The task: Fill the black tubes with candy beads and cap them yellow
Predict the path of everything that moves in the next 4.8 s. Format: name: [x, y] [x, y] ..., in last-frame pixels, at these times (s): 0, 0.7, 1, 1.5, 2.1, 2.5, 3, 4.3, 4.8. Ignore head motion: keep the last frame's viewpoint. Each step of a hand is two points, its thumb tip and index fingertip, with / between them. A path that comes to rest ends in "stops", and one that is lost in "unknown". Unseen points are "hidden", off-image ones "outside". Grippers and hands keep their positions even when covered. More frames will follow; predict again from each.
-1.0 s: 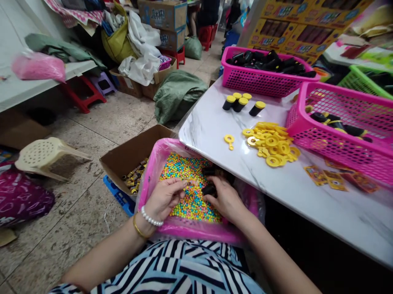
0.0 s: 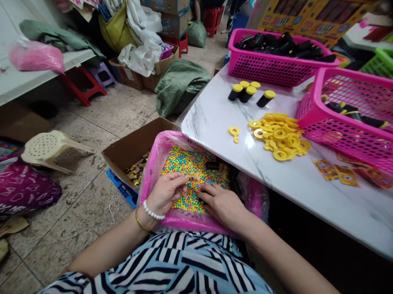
orange printed label: [193, 178] [196, 180] [197, 182] [196, 181] [195, 180] [196, 179] [197, 180] [193, 183] [205, 172]
black tube: [201, 194] [211, 195] [212, 195] [212, 194] [217, 177] [217, 191] [214, 188] [208, 180] [251, 153]
left hand: [192, 176]/[186, 183] [195, 179]/[193, 184] [196, 180]/[190, 184] [196, 180]/[192, 183] [194, 177]/[189, 181] [194, 178]/[187, 181] [194, 179]/[190, 183] [199, 182]/[191, 182] [214, 189]/[209, 179]
right hand: [207, 200]/[199, 194] [210, 204]/[205, 190] [205, 197]/[198, 193] [210, 201]/[206, 188] [217, 182]/[218, 170] [215, 193]/[207, 184] [214, 195]/[211, 183] [211, 182]/[210, 174] [251, 158]/[253, 146]

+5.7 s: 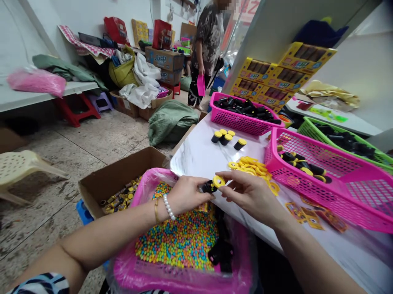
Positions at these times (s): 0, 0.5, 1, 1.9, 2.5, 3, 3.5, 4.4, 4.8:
orange printed label: [202, 207] [201, 208] [205, 202] [208, 211] [214, 209] [217, 216] [213, 212] [190, 193] [197, 206]
black tube: [208, 187] [205, 189] [209, 189] [212, 190] [212, 189] [213, 191] [213, 192] [225, 203] [213, 212]
yellow cap: [219, 181] [212, 186] [212, 187] [220, 190] [219, 189] [219, 190] [220, 191] [237, 206] [224, 216]
left hand: [212, 197]/[214, 193] [211, 195]/[214, 193] [213, 181]/[218, 194] [221, 195]/[220, 193] [223, 185]/[227, 195] [226, 200]/[222, 185] [221, 199]/[223, 198] [192, 184]/[183, 185] [196, 200]/[188, 200]
right hand: [220, 186]/[216, 176] [213, 185]/[209, 182] [214, 181]/[216, 182] [233, 177]/[222, 178] [219, 182]/[215, 185] [220, 182]/[224, 189] [230, 181]/[222, 185] [224, 205]/[221, 192] [213, 216]/[210, 208]

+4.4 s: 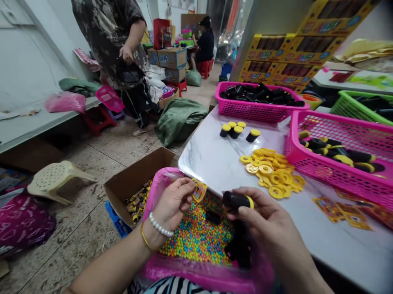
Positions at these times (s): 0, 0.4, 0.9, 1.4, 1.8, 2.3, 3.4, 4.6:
orange printed label: [198, 191] [205, 204] [205, 205] [206, 207] [206, 206] [201, 211] [201, 211] [199, 241]
black tube: [236, 200] [222, 211] [219, 209] [219, 211] [219, 210] [207, 215] [206, 217] [205, 247]
yellow cap: [249, 203] [235, 215] [230, 212] [229, 215] [227, 214] [214, 218] [211, 223] [212, 253]
left hand: [199, 183]/[192, 184] [203, 198]/[197, 198] [204, 199]/[198, 199] [206, 205]/[203, 208] [203, 206]/[200, 204] [210, 217]/[207, 206] [212, 220]/[205, 223] [211, 254]/[202, 229]
right hand: [234, 203]/[231, 189] [221, 215]/[220, 206] [214, 210]/[217, 205] [213, 215]/[217, 204] [214, 217]/[216, 202] [217, 226]/[216, 214] [210, 226]/[207, 207] [218, 259]/[208, 245]

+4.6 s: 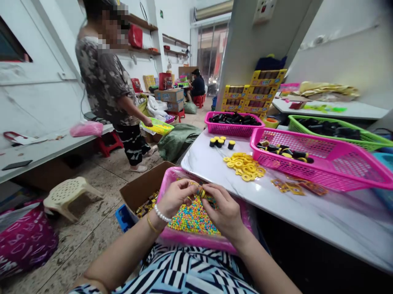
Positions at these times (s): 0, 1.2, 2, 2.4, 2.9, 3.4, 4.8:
orange printed label: [196, 189] [192, 190] [195, 188] [195, 191] [197, 192] [198, 191] [214, 147]
black tube: [200, 191] [195, 192] [197, 190] [196, 193] [198, 195] [198, 195] [214, 146]
yellow cap: [203, 194] [201, 194] [202, 194] [200, 198] [201, 200] [198, 198] [213, 140]
left hand: [201, 186]/[198, 188] [202, 196]/[199, 190] [203, 194]/[201, 189] [201, 192]/[196, 200] [199, 191]/[195, 202] [201, 196]/[192, 201] [203, 192]/[206, 200]
right hand: [206, 198]/[201, 189] [200, 200]/[199, 192] [209, 193]/[204, 192] [205, 199]/[204, 198] [205, 201]/[203, 197] [201, 196]/[200, 195] [214, 144]/[217, 141]

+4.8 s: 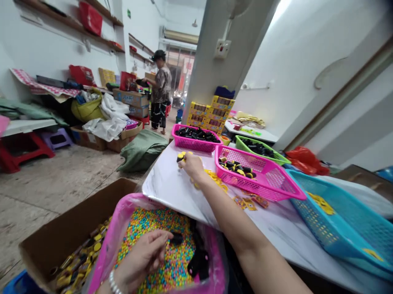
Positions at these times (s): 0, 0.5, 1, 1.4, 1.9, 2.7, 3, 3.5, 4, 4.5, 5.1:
black tube: [176, 238] [176, 238] [176, 238] [174, 241] [160, 238] [164, 250] [166, 250] [179, 247] [172, 249] [165, 250] [165, 250]
black tube: hidden hidden [195, 262] [193, 251] [174, 260] [177, 259] [184, 247] [186, 242] [178, 243] [185, 201] [187, 199]
yellow cap: hidden hidden hidden hidden hidden hidden hidden hidden hidden [211, 204] [202, 212]
left hand: [170, 232]/[172, 239] [172, 239]/[172, 245] [167, 271]/[169, 257] [170, 247]/[179, 241] [164, 245]/[167, 227] [171, 260]/[173, 247] [176, 261]/[178, 246] [181, 261]/[182, 238] [183, 260]/[183, 244] [192, 207]/[190, 198] [191, 208]/[190, 200]
right hand: [181, 161]/[184, 158] [188, 165]/[190, 158] [205, 254]/[196, 246] [192, 255]/[186, 246] [178, 264]/[169, 260] [180, 263]/[174, 261] [188, 250]/[184, 242] [185, 250]/[186, 238] [183, 254]/[183, 251] [214, 212]/[214, 203] [208, 216]/[199, 205]

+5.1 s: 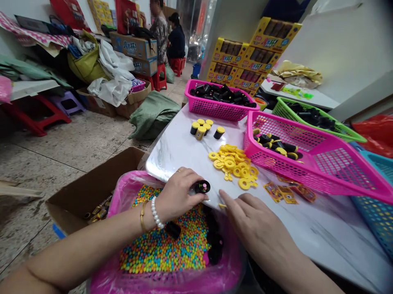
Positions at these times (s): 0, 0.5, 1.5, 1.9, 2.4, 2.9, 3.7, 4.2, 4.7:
black tube: [173, 229] [173, 229] [173, 229] [173, 229] [173, 229] [173, 229] [173, 229] [177, 241] [179, 263]
black tube: [201, 187] [204, 190] [199, 186] [203, 192] [201, 188] [199, 187] [191, 173] stops
yellow cap: [222, 206] [212, 190] [205, 186] [207, 189] [206, 186] [205, 185] [195, 170] stops
yellow cap: [244, 184] [244, 184] [244, 184] [244, 184] hidden hidden [244, 187] [239, 192] [240, 193]
left hand: [207, 196]/[205, 187] [207, 195]/[207, 186] [208, 193]/[207, 195] [206, 179]/[210, 199] [208, 193]/[212, 183] [207, 195]/[204, 191] [196, 182]/[193, 174] [175, 253]/[178, 245] [178, 269]/[187, 272]
right hand: [230, 212]/[218, 196] [210, 182]/[215, 185] [205, 176]/[211, 185] [206, 174]/[209, 177] [208, 177]/[205, 182] [208, 175]/[204, 173] [250, 189]/[251, 186] [243, 194]/[246, 190] [244, 193]/[249, 183]

